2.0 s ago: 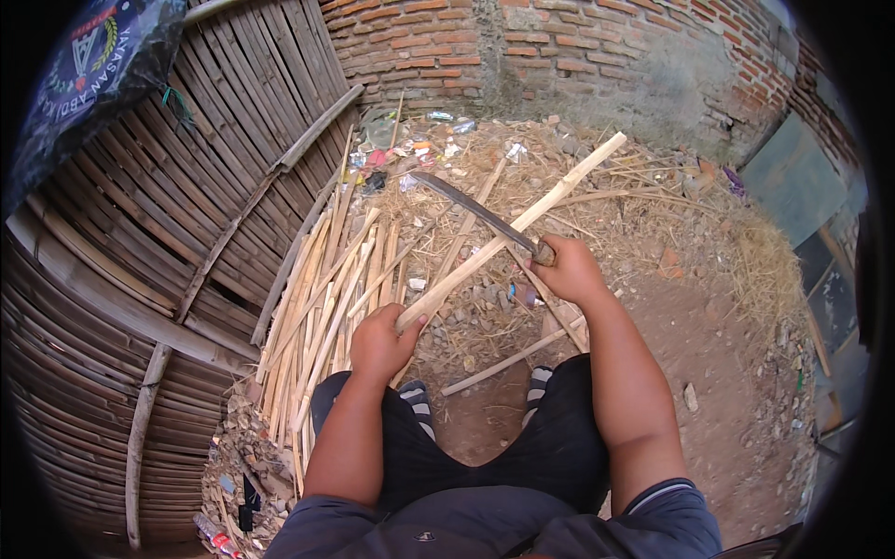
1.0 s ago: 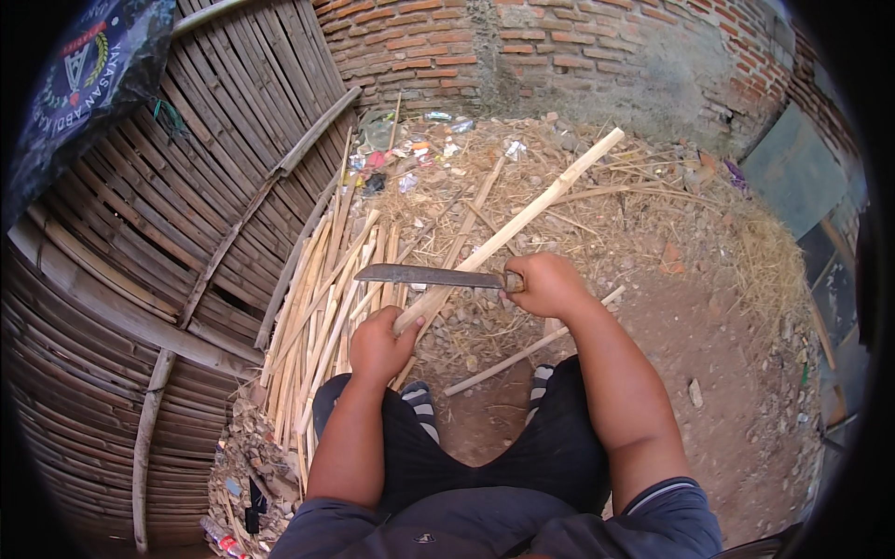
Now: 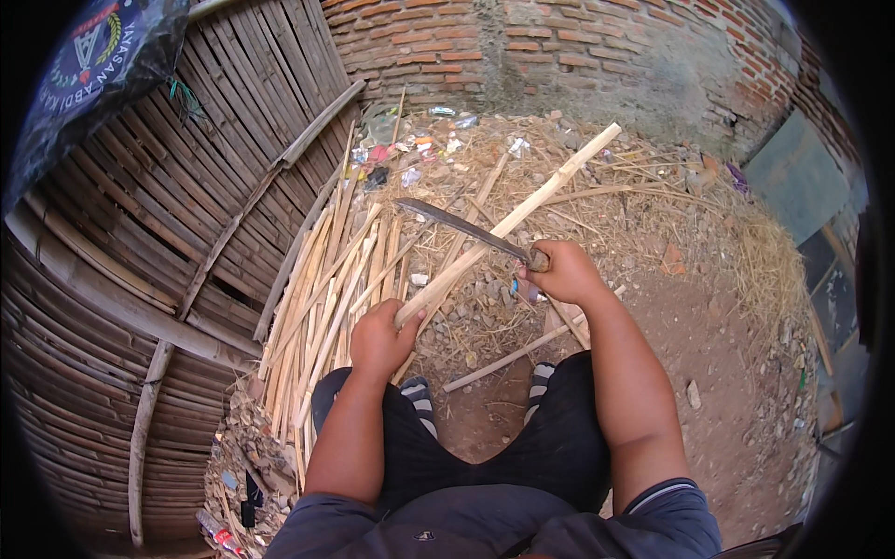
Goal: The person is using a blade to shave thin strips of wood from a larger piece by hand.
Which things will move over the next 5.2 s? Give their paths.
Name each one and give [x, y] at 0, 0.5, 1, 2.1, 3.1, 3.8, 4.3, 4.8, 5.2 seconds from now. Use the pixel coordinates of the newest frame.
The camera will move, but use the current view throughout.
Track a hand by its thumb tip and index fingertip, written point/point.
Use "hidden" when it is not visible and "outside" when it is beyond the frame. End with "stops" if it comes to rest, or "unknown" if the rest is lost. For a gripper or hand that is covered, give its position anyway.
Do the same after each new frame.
machete with dark blade: [477, 232] [465, 253] [459, 265] [451, 271] [462, 249] [442, 282] [462, 246] [490, 211] [460, 248]
long pale wooden strip: [502, 229] [504, 239] [508, 254] [503, 237] [505, 226] stops
right hand: [521, 277]/[535, 264] [515, 289]/[526, 271] [512, 297]/[519, 276] [511, 294]/[518, 271] [513, 286]/[524, 268] [504, 298]/[511, 276] [515, 282]/[524, 267] [528, 266]/[538, 252] [514, 281]/[523, 263]

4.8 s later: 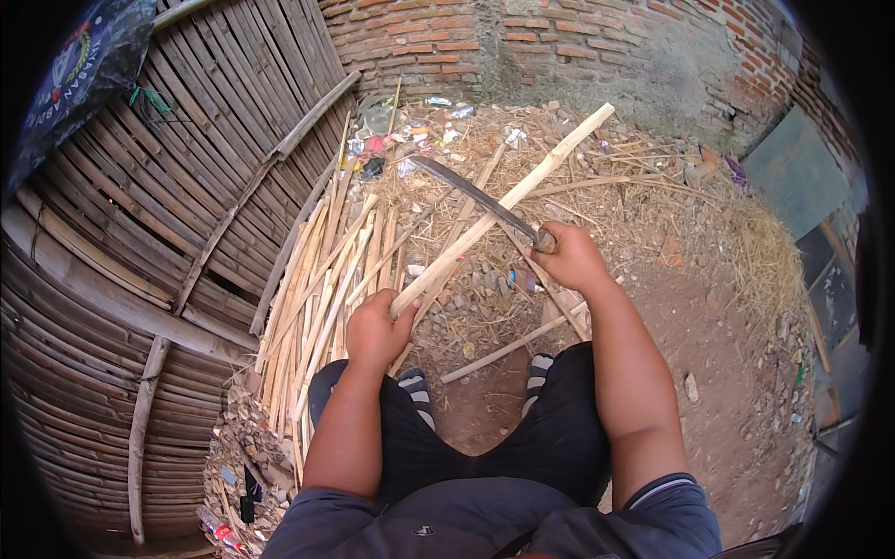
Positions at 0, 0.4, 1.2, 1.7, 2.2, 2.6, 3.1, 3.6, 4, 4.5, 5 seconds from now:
machete with dark blade: [487, 201] [456, 238] [490, 204] [456, 244] [455, 245] [455, 260] [448, 252] [451, 249] [468, 231] [460, 242] [470, 231]
long pale wooden strip: [496, 212] [499, 214] [497, 218] [499, 222] [497, 225] [503, 244] [501, 229] stops
right hand: [525, 256]/[535, 243] [510, 271]/[520, 254] [527, 258]/[537, 244] [508, 279]/[521, 261] [508, 283]/[515, 260] [507, 289]/[513, 266] [508, 281]/[517, 259] [508, 279]/[518, 261] [516, 273]/[525, 251] [512, 279]/[524, 260] [521, 269]/[532, 252]

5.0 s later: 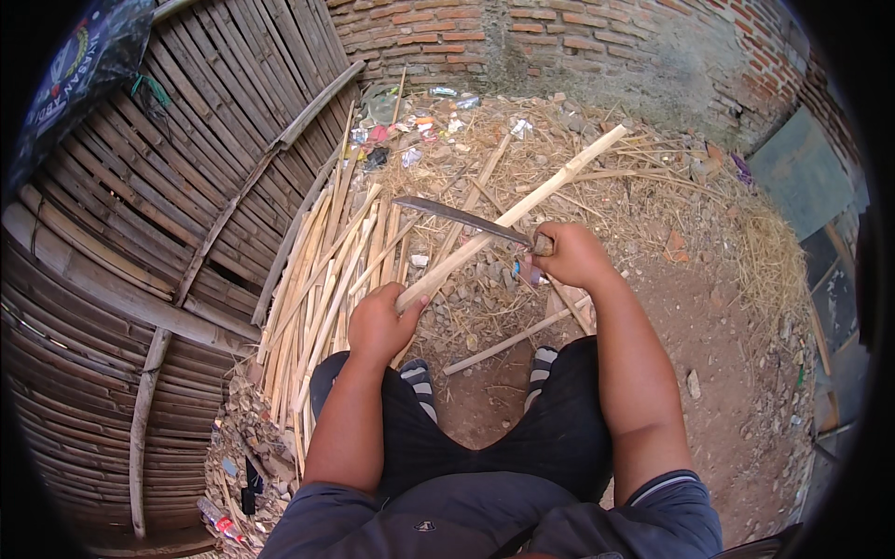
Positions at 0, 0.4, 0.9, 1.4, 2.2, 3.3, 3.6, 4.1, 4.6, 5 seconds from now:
machete with dark blade: [477, 221] [454, 246] [481, 209] [502, 188] [459, 240] [467, 228] [495, 198] [490, 204] [497, 194] [467, 225]
long pale wooden strip: [505, 221] [505, 217] [503, 211] [502, 205] [507, 211] [502, 208] [502, 208] [500, 206] stops
right hand: [528, 261]/[539, 244] [514, 273]/[523, 252] [528, 255]/[540, 242] [537, 245]/[550, 234] [523, 267]/[530, 248] [528, 262]/[533, 240] [540, 249]/[547, 231] [534, 252]/[543, 235] [537, 247]/[546, 229] [522, 263]/[532, 242]

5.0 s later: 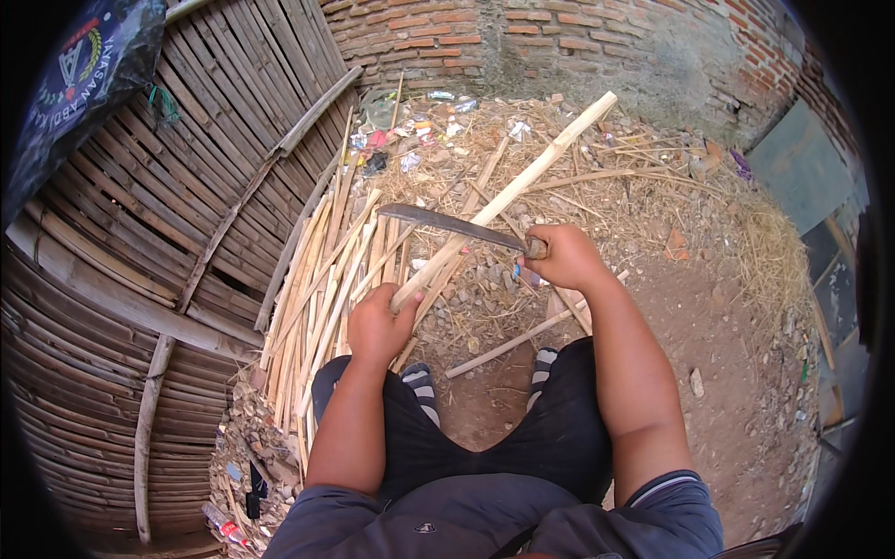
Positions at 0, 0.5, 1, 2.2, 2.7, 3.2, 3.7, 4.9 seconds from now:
machete with dark blade: [466, 228] [467, 224] [479, 212] [487, 204] [470, 217] [440, 255] [455, 236] [482, 203]
right hand: [521, 265]/[531, 244] [520, 264]/[532, 245] [527, 257]/[536, 241] [532, 252]/[540, 235] [523, 256]/[533, 240] [507, 274]/[513, 255] [514, 268]/[522, 251] [529, 254]/[538, 238]

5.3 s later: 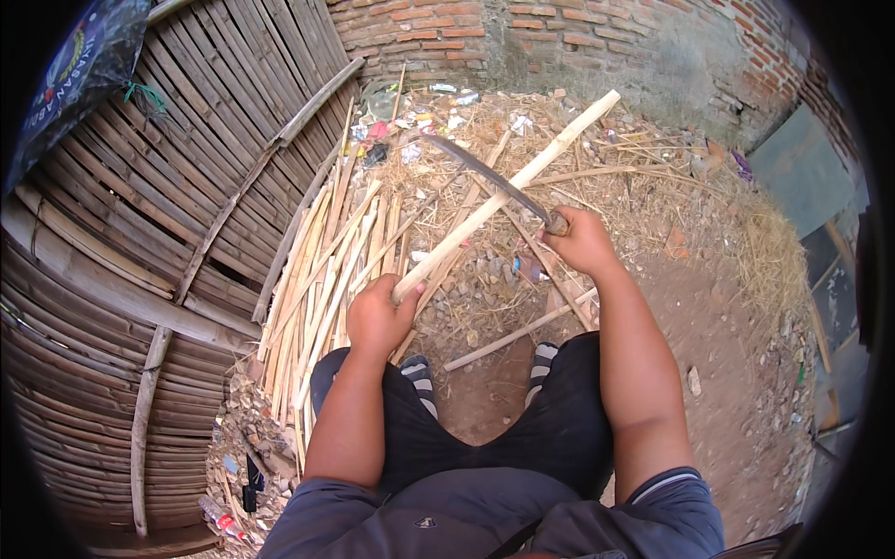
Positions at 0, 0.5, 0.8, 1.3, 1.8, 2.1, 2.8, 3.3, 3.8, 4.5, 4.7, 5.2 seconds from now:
machete with dark blade: [501, 183] [449, 242] [503, 180] [500, 182] [449, 239] [506, 180] [494, 190] [462, 224] [469, 221] stops
right hand: [537, 240]/[546, 224] [515, 265]/[522, 245] [538, 237]/[551, 226] [538, 237]/[548, 224] [513, 263]/[517, 246] [539, 235]/[551, 224] [536, 242]/[545, 227] [520, 260]/[528, 238] stops

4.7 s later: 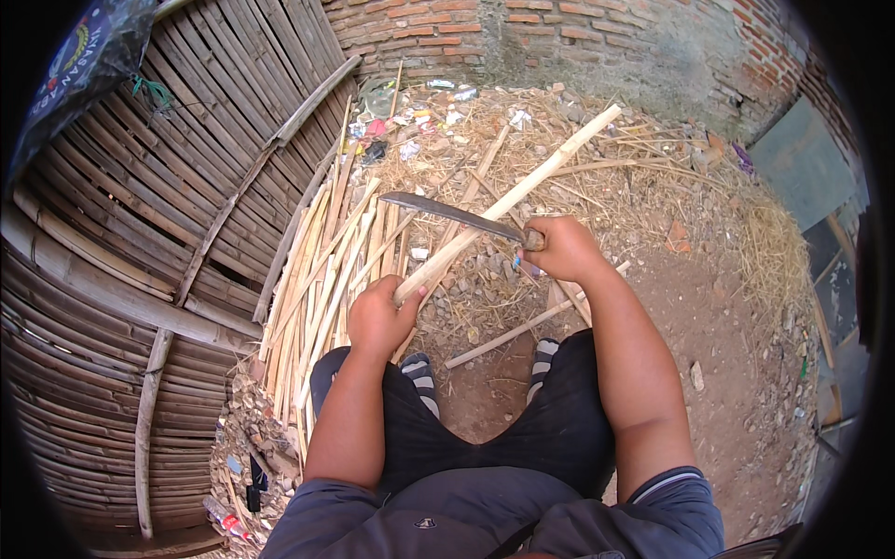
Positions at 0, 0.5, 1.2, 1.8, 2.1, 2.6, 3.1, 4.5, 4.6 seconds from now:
machete with dark blade: [468, 218] [467, 220] [461, 231] [468, 220] [462, 227] [461, 223] [458, 230] [505, 184] [490, 190]
right hand: [521, 257]/[528, 236] [521, 260]/[525, 236] [516, 267]/[521, 242] [519, 263]/[525, 240] [520, 260]/[525, 235] [522, 254]/[530, 234] [521, 257]/[528, 236] [540, 238]/[552, 220] [537, 243]/[548, 225]

